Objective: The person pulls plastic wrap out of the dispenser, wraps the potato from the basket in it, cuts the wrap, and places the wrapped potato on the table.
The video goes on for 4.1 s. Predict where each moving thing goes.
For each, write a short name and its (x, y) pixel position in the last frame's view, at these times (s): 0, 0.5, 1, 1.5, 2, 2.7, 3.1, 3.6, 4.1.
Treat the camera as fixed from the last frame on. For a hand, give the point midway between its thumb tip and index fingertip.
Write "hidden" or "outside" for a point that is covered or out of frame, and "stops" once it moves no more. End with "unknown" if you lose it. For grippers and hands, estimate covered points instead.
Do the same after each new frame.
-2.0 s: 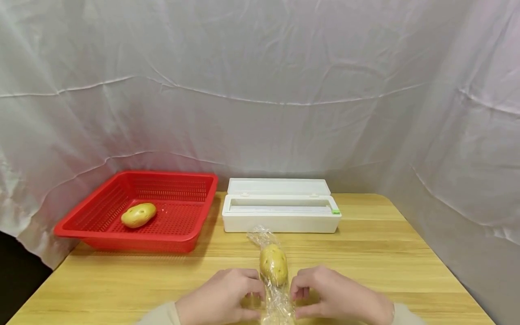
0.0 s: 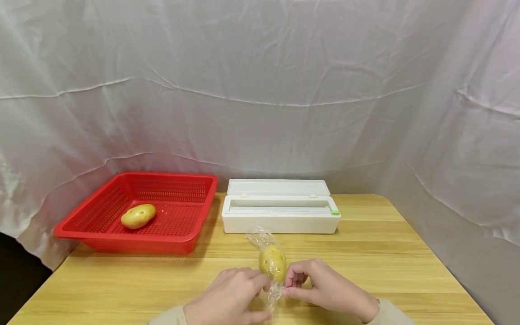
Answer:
left hand: (272, 306) (272, 303) (268, 280) (267, 268) (265, 264) (264, 260) (266, 256) (267, 258) (271, 271)
right hand: (286, 292) (287, 288) (286, 278) (283, 266) (282, 262) (281, 261) (280, 260) (279, 262) (275, 266)

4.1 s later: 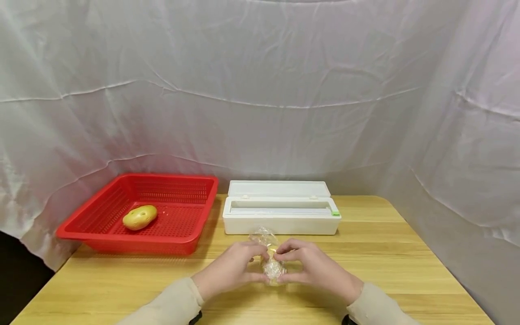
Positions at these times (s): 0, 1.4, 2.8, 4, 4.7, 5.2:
left hand: (271, 271) (270, 267) (270, 261) (276, 299) (274, 278) (271, 268)
right hand: (276, 267) (278, 265) (288, 272) (289, 273) (288, 288) (287, 272)

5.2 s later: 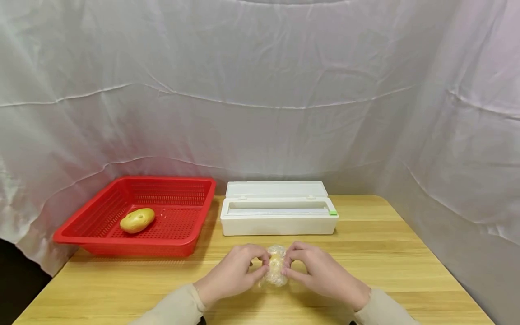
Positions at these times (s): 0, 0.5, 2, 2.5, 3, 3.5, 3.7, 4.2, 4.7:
right hand: (285, 272) (282, 266) (280, 264) (282, 262) (282, 263) (281, 268) (280, 268) (279, 262) (279, 264)

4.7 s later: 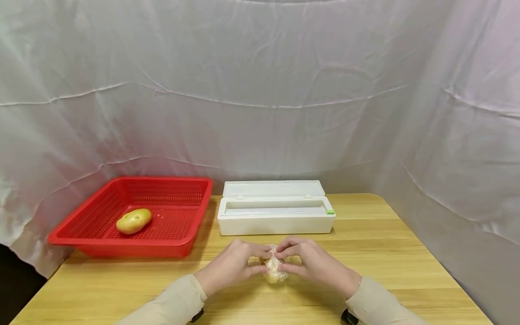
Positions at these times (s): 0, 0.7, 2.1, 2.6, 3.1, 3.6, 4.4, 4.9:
left hand: (274, 263) (271, 261) (272, 264) (267, 268) (265, 269) (266, 275) (254, 283) (252, 280)
right hand: (277, 263) (277, 267) (271, 265) (272, 267) (275, 267) (274, 271) (262, 272) (267, 274)

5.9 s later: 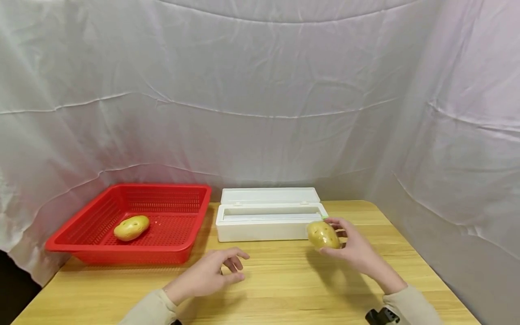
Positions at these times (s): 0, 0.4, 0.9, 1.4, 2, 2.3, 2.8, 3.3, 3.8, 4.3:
potato in clear plastic wrap: (323, 237) (346, 223) (355, 215) (358, 216) stops
left hand: (249, 268) (243, 260) (237, 255) (235, 254) (234, 253) (233, 251) (233, 247) (235, 234) (236, 218) (236, 214)
right hand: (322, 236) (346, 221) (357, 214) (359, 214) (360, 215) (359, 215) (361, 215) (356, 213) (337, 211) (327, 215)

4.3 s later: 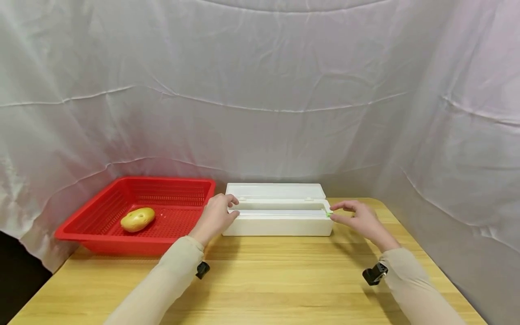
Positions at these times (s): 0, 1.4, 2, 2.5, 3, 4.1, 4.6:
clear plastic wrap sheet: (278, 213) (279, 212) (278, 211) (278, 209) (277, 204) stops
left hand: (239, 209) (240, 213) (238, 211) (235, 207) (233, 202) (233, 200) (232, 196)
right hand: (332, 212) (322, 214) (323, 213) (323, 208) (323, 204) (328, 208) (328, 202)

